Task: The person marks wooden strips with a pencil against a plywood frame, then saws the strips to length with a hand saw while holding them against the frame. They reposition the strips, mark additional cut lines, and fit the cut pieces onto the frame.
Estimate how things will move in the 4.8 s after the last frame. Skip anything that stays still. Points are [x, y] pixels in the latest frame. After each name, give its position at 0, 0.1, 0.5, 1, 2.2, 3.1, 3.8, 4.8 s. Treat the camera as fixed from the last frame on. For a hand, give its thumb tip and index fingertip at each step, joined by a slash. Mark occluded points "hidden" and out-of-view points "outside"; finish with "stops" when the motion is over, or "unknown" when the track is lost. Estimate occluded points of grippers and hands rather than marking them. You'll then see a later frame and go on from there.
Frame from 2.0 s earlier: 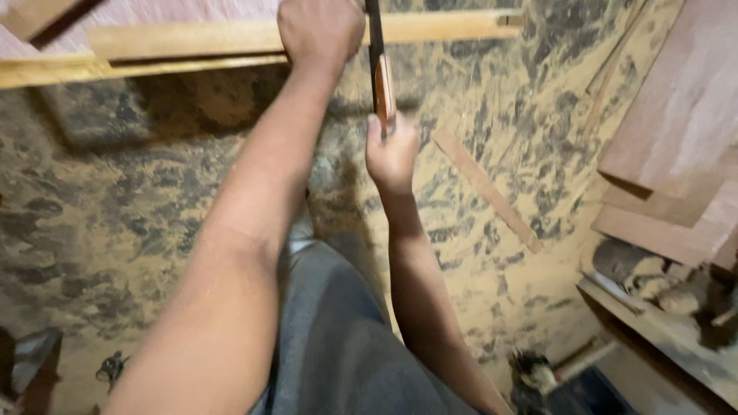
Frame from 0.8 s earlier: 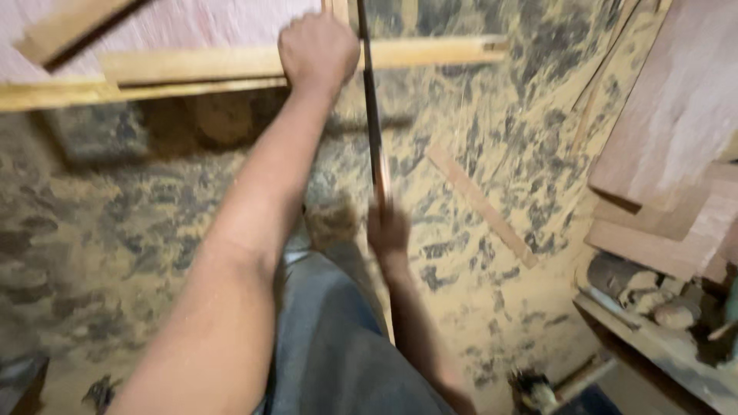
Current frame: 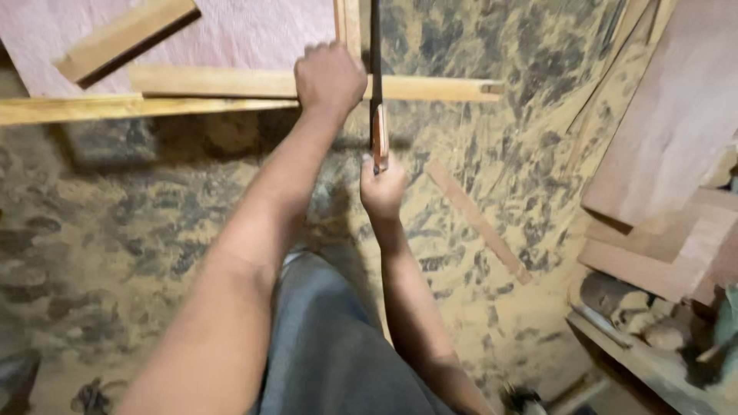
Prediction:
hand saw: [376, 75] [374, 75] [369, 168] [372, 129] [374, 150] [373, 91] [371, 121] [370, 112]
right hand: [365, 155]/[371, 159] [367, 151]/[373, 155] [367, 243]/[372, 242] [366, 203]/[370, 200] [372, 233]/[375, 227] [369, 167]/[371, 165] [368, 201]/[373, 213] [365, 180]/[368, 185]

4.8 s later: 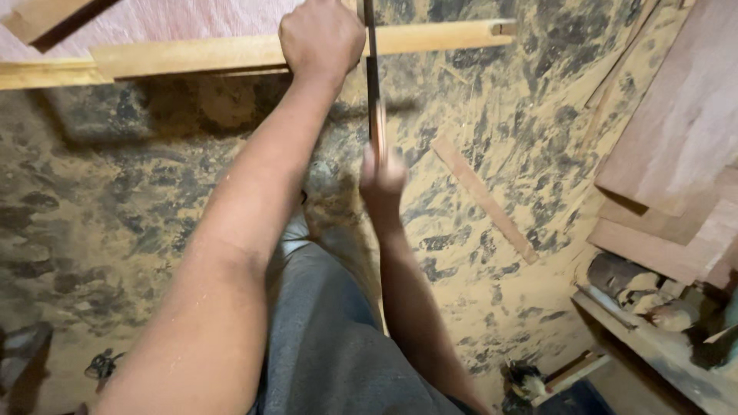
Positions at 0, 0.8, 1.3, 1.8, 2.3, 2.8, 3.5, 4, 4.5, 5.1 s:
hand saw: [374, 81] [407, 209] [472, 105] outside outside outside outside hidden hidden outside
wooden strip with a grey side: [233, 53] [256, 34] [242, 38] [237, 36] outside outside hidden hidden hidden hidden
left hand: [339, 15]/[334, 28] [358, 5]/[354, 17] [333, 36]/outside [274, 44]/[253, 12] outside outside unknown
right hand: [368, 156]/[371, 161] [414, 226]/[417, 228] [440, 166]/[441, 172] [509, 71]/[510, 87] outside outside outside outside unknown

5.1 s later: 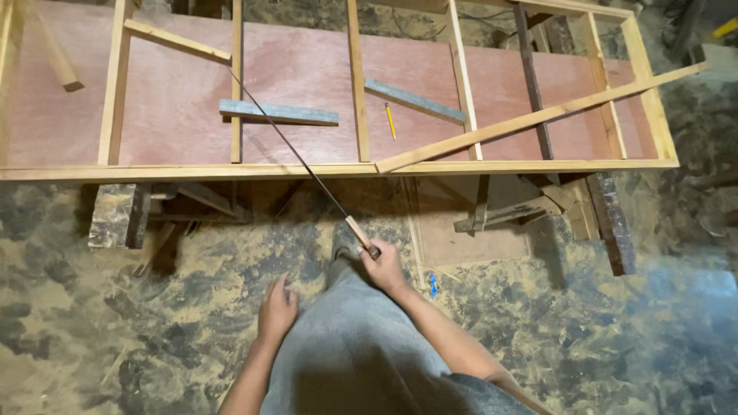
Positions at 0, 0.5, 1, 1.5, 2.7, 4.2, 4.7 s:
hand saw: [314, 176] [445, 145] [523, 204] [479, 265] [493, 246] [229, 172] hidden
wooden strip with a grey side: [415, 103] [415, 103] [412, 111] [411, 92] [409, 70] hidden hidden
left hand: [292, 290]/[284, 274] [349, 216]/[346, 201] [408, 126]/[417, 107] [405, 91]/[412, 89] [411, 90]/[410, 81] [145, 300]/[140, 300] [153, 268]/[139, 267]
right hand: [362, 249]/[370, 252] [436, 208]/[436, 220] [477, 252]/[473, 266] [435, 297]/[428, 308] [456, 280]/[447, 292] [248, 214]/[256, 212] unknown

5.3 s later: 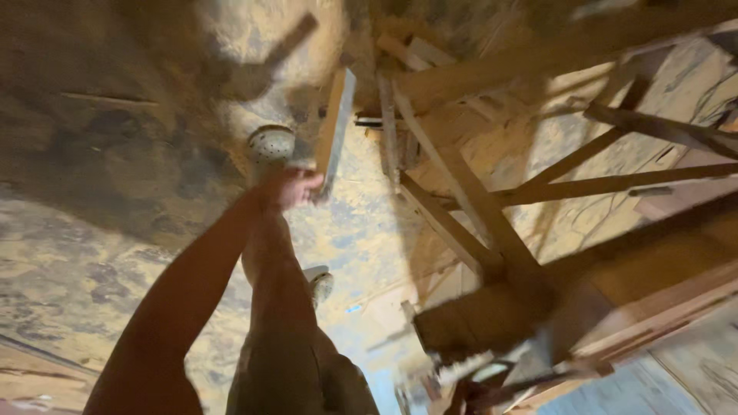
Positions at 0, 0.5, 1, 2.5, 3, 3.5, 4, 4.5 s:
hand saw: hidden [449, 376] outside outside [473, 414] [476, 411] [485, 410] outside
short notched wooden piece: [334, 133] [462, 369] outside outside [542, 412] [538, 397] stops
left hand: [331, 172]/[336, 183] [378, 387]/[391, 353] outside outside [537, 396]/[544, 396] [531, 384]/[540, 384] [526, 387]/[542, 380] [513, 384]/[520, 376]
right hand: [469, 380]/[471, 385] [405, 396]/[413, 388] outside outside outside outside outside [468, 411]/[468, 413]

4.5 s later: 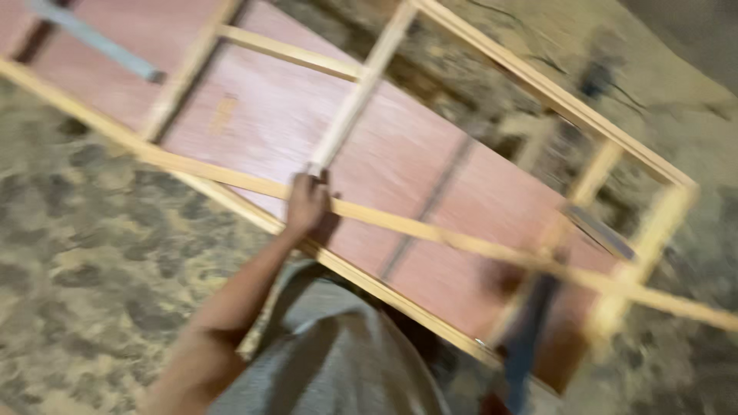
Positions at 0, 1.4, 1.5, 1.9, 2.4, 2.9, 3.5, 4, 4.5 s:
hand saw: [527, 329] [542, 321] stops
yellow pencil: [223, 113] [498, 345] [524, 349] [595, 290] [634, 258] [627, 259] [653, 268] [646, 277] [644, 271]
left hand: [319, 185]/[311, 165] [520, 242]/[532, 218] [531, 228]/[547, 197] [547, 219]/[564, 204] [560, 214]/[569, 198] [561, 213]/[567, 199] [566, 213]/[575, 195] [567, 213]/[558, 203] [570, 210]/[559, 206]
right hand: [482, 357]/[495, 364] [528, 340]/[519, 331] [544, 340]/[536, 335] [604, 283]/[619, 274] [621, 261]/[634, 246] [620, 260]/[637, 248] [636, 261]/[644, 249] [620, 265]/[628, 265] [627, 270]/[640, 253]

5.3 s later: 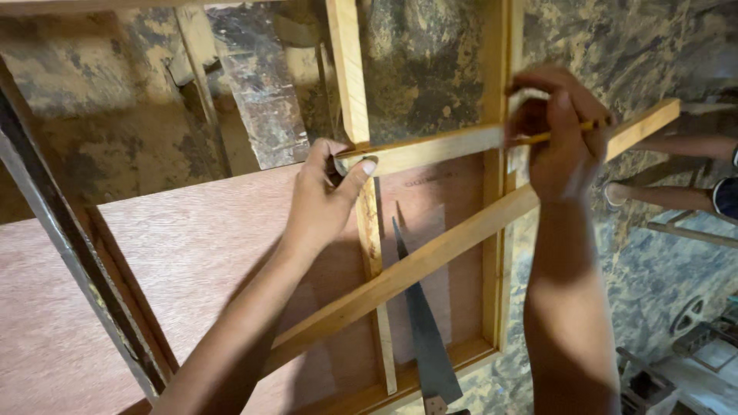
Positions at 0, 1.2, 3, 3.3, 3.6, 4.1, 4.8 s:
short notched wooden piece: [420, 151] [420, 131] [413, 144] [408, 139] [394, 143] [381, 148] [381, 147]
yellow pencil: [556, 133] [529, 157] [518, 154] [398, 178] [392, 193] [391, 182] [390, 179]
left hand: [368, 164]/[350, 163] [351, 160]/[340, 145] [347, 152]/[347, 123] [349, 151]/[339, 121] [351, 148]/[340, 118] [353, 150]/[343, 118] [347, 148]/[344, 119]
right hand: [556, 94]/[515, 90] [497, 139]/[505, 128] [555, 127]/[533, 125] [423, 167]/[387, 163] [396, 183]/[390, 162] [387, 156]/[379, 148] [387, 156]/[380, 149]

